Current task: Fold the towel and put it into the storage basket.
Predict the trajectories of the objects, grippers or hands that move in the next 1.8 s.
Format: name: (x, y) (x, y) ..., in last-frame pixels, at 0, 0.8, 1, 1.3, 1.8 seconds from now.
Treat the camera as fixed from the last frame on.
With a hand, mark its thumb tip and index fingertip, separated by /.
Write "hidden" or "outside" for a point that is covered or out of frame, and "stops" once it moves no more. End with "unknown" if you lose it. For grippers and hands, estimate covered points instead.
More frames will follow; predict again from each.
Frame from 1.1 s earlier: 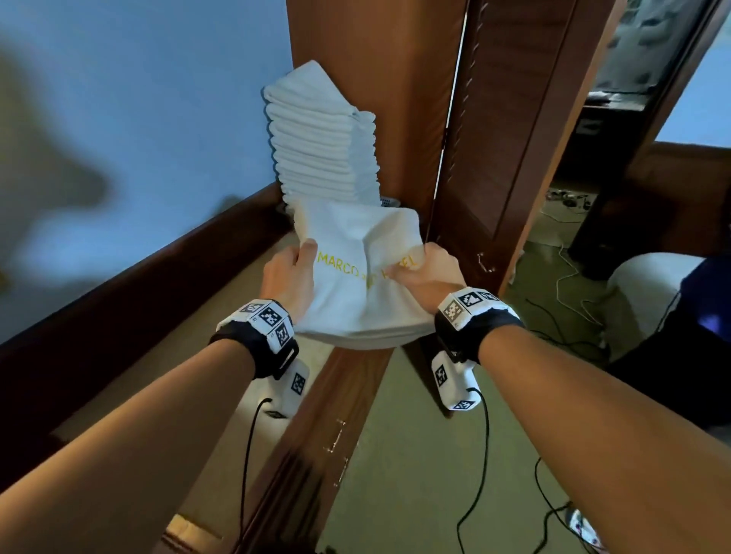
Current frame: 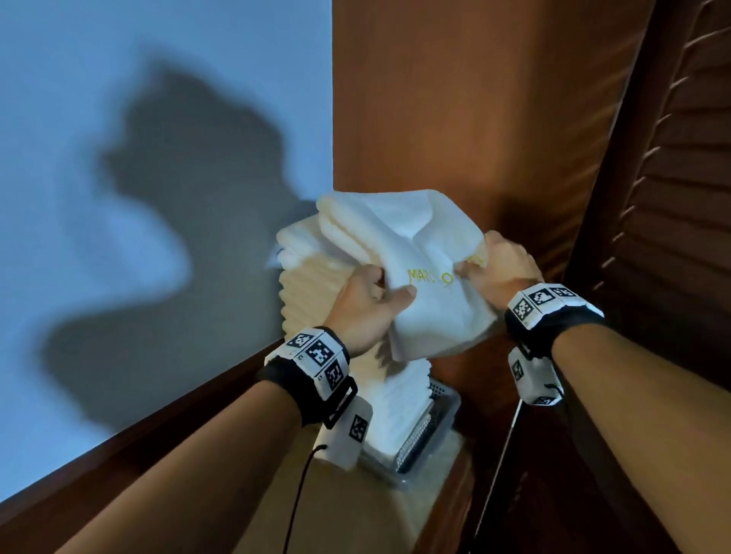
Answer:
folded white towel with gold lettering: (413, 268) (358, 232) (359, 226) (349, 238) (348, 239)
left hand: (417, 286)/(401, 289) (359, 236)/(350, 257) (346, 207)/(326, 206) (336, 245)/(318, 233) (340, 243)/(321, 232)
right hand: (458, 266)/(482, 256) (395, 236)/(398, 213) (363, 232)/(368, 215) (349, 257)/(344, 245) (354, 264)/(354, 249)

